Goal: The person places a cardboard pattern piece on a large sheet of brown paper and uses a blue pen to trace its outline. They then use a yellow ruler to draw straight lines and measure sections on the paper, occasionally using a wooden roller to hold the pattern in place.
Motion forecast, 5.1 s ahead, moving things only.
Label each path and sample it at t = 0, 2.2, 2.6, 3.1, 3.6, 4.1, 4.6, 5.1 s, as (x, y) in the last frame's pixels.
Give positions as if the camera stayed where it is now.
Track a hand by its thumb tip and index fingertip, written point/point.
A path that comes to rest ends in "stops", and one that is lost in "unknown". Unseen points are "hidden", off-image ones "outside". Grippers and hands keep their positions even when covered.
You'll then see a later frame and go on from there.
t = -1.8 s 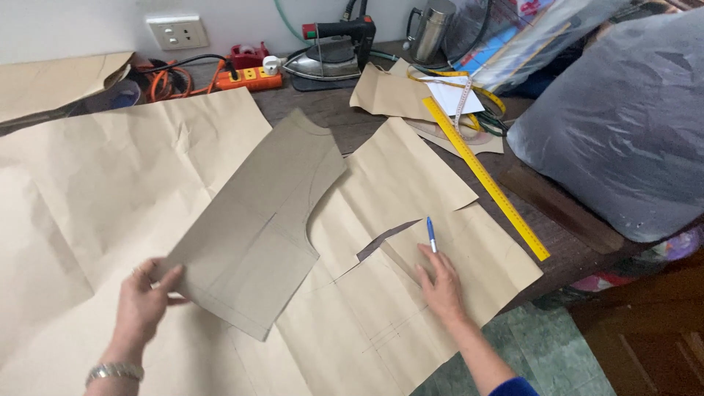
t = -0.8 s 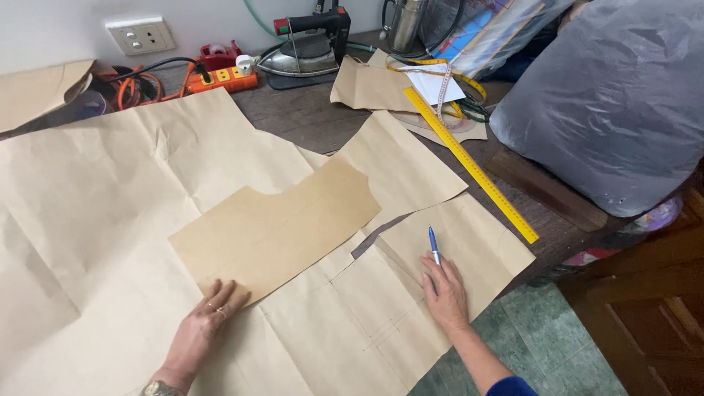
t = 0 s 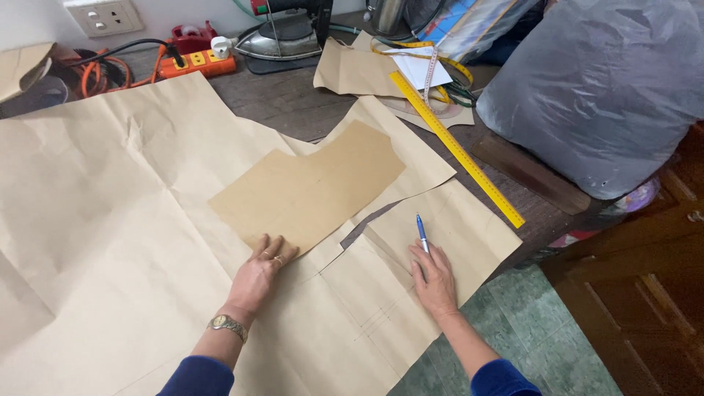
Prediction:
cardboard bodice pattern piece: (311, 190) (325, 213) (327, 215) (330, 208) (328, 208) (324, 209) stops
blue pen: (422, 234) (418, 172) (418, 173) (417, 173) (417, 172) (418, 172) (411, 168) (319, 184)
left hand: (277, 261)/(296, 251) outside (261, 280)/(236, 285) (270, 266)/(259, 276) (265, 265)/(253, 273) stops
right hand: (413, 263)/(409, 248) (416, 199)/(411, 186) (417, 200)/(411, 189) (414, 201)/(410, 191) (416, 200)/(410, 190) (418, 199)/(411, 189) (409, 192)/(400, 184) (316, 221)/(312, 202)

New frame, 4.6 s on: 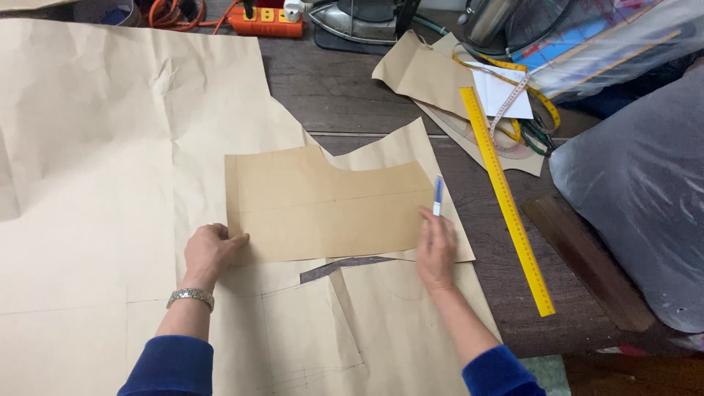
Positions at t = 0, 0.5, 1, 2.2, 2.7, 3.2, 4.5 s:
blue pen: (438, 197) (333, 178) (332, 180) (347, 183) stops
large sheet of brown paper: (143, 247) (143, 247) (143, 247) (143, 247) (143, 247) (143, 247) (129, 264)
left hand: (247, 238)/(230, 238) (247, 240)/(232, 240) (247, 240)/(232, 242) (249, 238)/(237, 240) (249, 237)/(237, 239) (229, 242)/(207, 223) outside/(349, 371)
right hand: (426, 223)/(419, 210) (315, 215)/(319, 194) (312, 216)/(320, 197) (330, 226)/(334, 201) stops

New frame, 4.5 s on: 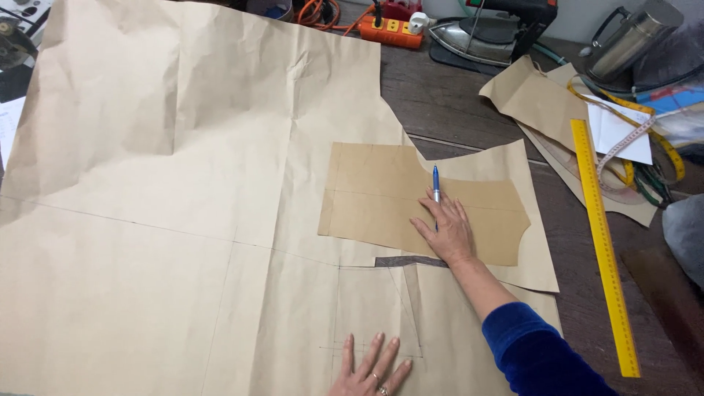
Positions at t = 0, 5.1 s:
cardboard bodice pattern piece: (420, 201) (447, 179)
blue pen: (436, 185) (650, 197)
large sheet of brown paper: (244, 209) (298, 186)
right hand: (413, 221)/(421, 202) (623, 197)/(628, 201)

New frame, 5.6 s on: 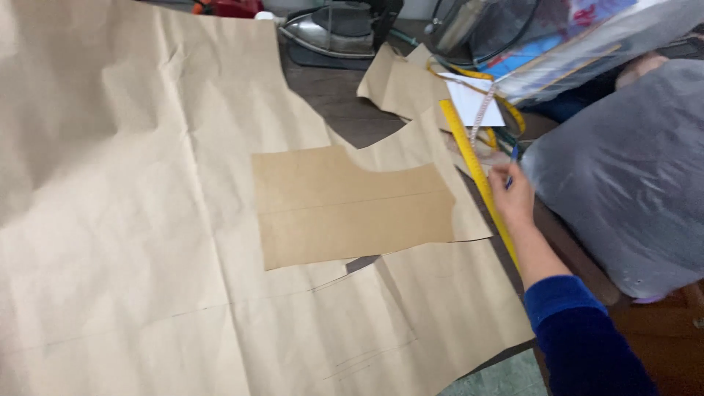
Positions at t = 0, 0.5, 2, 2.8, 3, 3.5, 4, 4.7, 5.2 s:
blue pen: (512, 167) (516, 188) (345, 282) (371, 274) (421, 213) (454, 198) stops
yellow ruler: (481, 181) (476, 167) (332, 321) (328, 328) stops
right hand: (490, 172)/(494, 167) (493, 221)/(498, 199) (352, 332)/(341, 310) (371, 306)/(363, 291) (415, 243)/(408, 232) (430, 224)/(438, 208) stops

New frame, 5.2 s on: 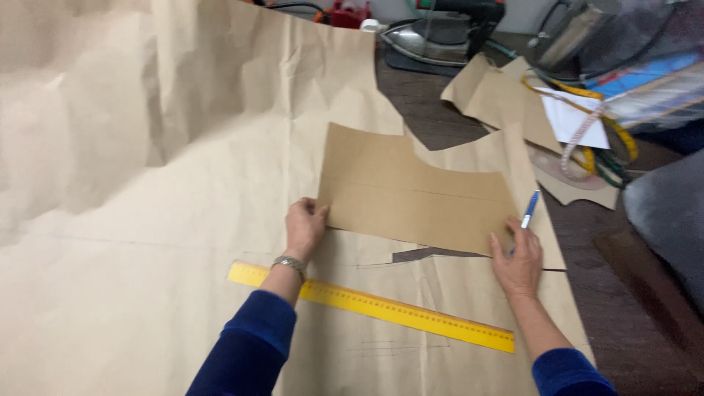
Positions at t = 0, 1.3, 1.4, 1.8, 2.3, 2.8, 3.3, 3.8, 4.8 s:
cardboard bodice pattern piece: (414, 192) (429, 196) (429, 197) (431, 191) (436, 194) stops
blue pen: (528, 212) (550, 219) (543, 218) (531, 214) (500, 184) (494, 184) (493, 184) (491, 183) (560, 184)
left hand: (327, 207)/(320, 207) (342, 215)/(337, 212) (344, 216)/(338, 213) (347, 214)/(340, 212) (349, 217)/(334, 220) (343, 220)/(330, 221) (337, 223)/(326, 219) (435, 194)/(428, 168) (446, 201)/(430, 169)
right hand: (494, 237)/(507, 223) (528, 238)/(525, 227) (521, 237)/(518, 228) (500, 231)/(506, 216) (474, 213)/(480, 194) (470, 214)/(476, 198) (468, 214)/(474, 198) (466, 215)/(473, 197) (534, 203)/(541, 196)

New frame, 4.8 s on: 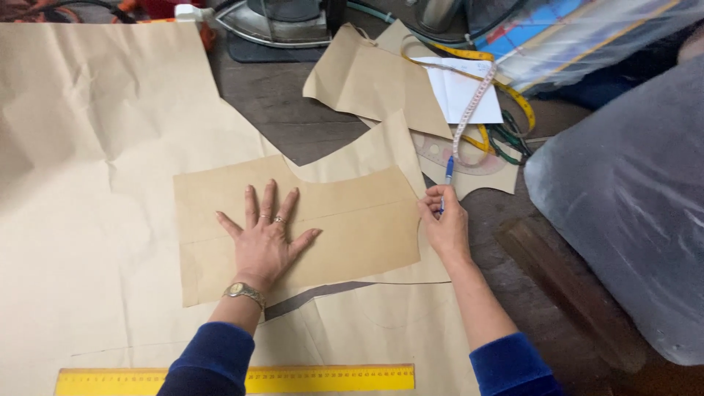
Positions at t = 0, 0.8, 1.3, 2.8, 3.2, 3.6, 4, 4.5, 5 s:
blue pen: (448, 178) (439, 180) (441, 181) (441, 180) (412, 171) (336, 184) (339, 183) (341, 185) (509, 226)
left hand: (317, 230)/(297, 192) (315, 212)/(297, 174) (316, 215)/(298, 174) (317, 215)/(298, 175) (317, 215)/(295, 174) (313, 214)/(295, 176) (287, 239)/(270, 204) (294, 281)/(278, 218) (297, 280)/(277, 217)
right hand: (424, 204)/(431, 195) (417, 206)/(423, 205) (418, 206)/(423, 207) (420, 207)/(423, 207) (396, 197)/(389, 194) (312, 223)/(318, 199) (313, 224)/(322, 200) (315, 227)/(323, 201) (460, 258)/(475, 232)

